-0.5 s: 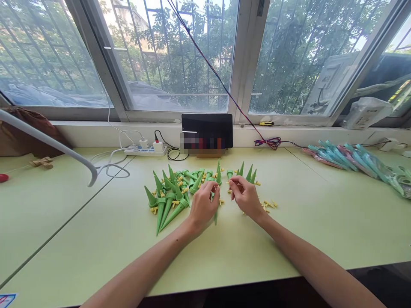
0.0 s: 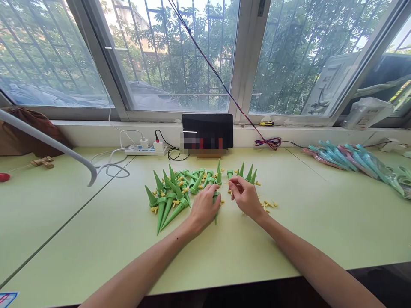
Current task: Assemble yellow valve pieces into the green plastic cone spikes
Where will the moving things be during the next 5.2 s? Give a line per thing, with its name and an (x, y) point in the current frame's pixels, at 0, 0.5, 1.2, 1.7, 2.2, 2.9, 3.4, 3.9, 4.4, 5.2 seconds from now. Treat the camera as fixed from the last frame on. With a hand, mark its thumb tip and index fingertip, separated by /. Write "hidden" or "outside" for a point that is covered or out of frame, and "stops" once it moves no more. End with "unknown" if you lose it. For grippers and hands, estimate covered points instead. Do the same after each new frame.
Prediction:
yellow valve piece: (230, 191) (228, 188) (221, 190) stops
right hand: (229, 183)/(229, 186) (228, 185)/(228, 187) (225, 191)/(225, 194) (223, 191)/(224, 193) (223, 192)/(222, 194) (223, 191)/(224, 197) (224, 191)/(226, 199) (224, 192)/(223, 195) (224, 192)/(223, 195) (224, 190)/(227, 199)

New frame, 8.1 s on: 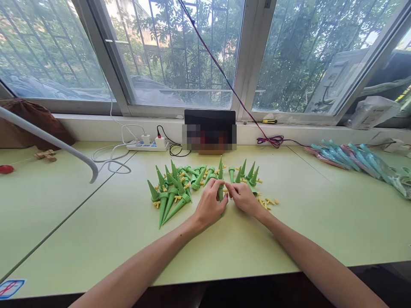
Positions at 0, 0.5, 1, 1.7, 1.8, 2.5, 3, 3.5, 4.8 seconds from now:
right hand: (226, 183)/(234, 197) (224, 186)/(234, 198) (224, 185)/(227, 191) (223, 187)/(231, 197) (223, 188)/(228, 194) (225, 183)/(234, 197) (225, 188)/(226, 192) (225, 186)/(229, 194) (224, 187)/(229, 196)

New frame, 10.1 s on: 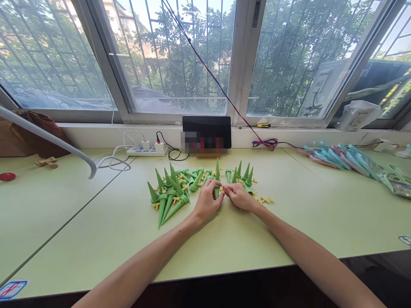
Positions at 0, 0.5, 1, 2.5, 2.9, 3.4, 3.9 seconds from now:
right hand: (223, 186)/(231, 195) (224, 187)/(231, 195) (224, 186)/(232, 194) (228, 180)/(227, 185) (227, 188)/(223, 180) stops

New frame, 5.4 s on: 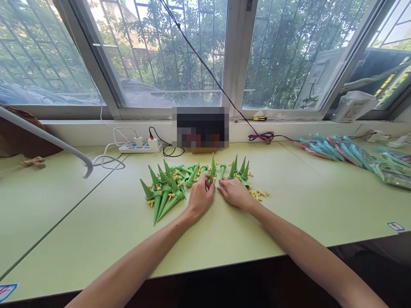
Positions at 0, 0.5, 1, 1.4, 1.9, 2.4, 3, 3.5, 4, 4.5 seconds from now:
green plastic cone spike: (223, 170) (220, 172) (220, 174) (222, 176) (222, 176) (224, 178) (224, 177) (231, 167) (230, 172) (225, 175)
left hand: (214, 183)/(213, 180) (215, 184)/(213, 180) (214, 184)/(213, 179) (214, 185)/(214, 178) (215, 186)/(216, 179) (221, 189)/(221, 188) (223, 192)/(223, 193) (218, 187)/(218, 191) (216, 179)/(213, 185) (210, 178)/(208, 182)
right hand: (219, 187)/(220, 188) (217, 187)/(217, 182) (222, 187)/(224, 192) (226, 181)/(222, 181) (229, 170)/(227, 172) (228, 171)/(227, 173) (227, 171)/(225, 174) (241, 166)/(238, 168) (242, 169)/(238, 170) (235, 169)/(234, 172)

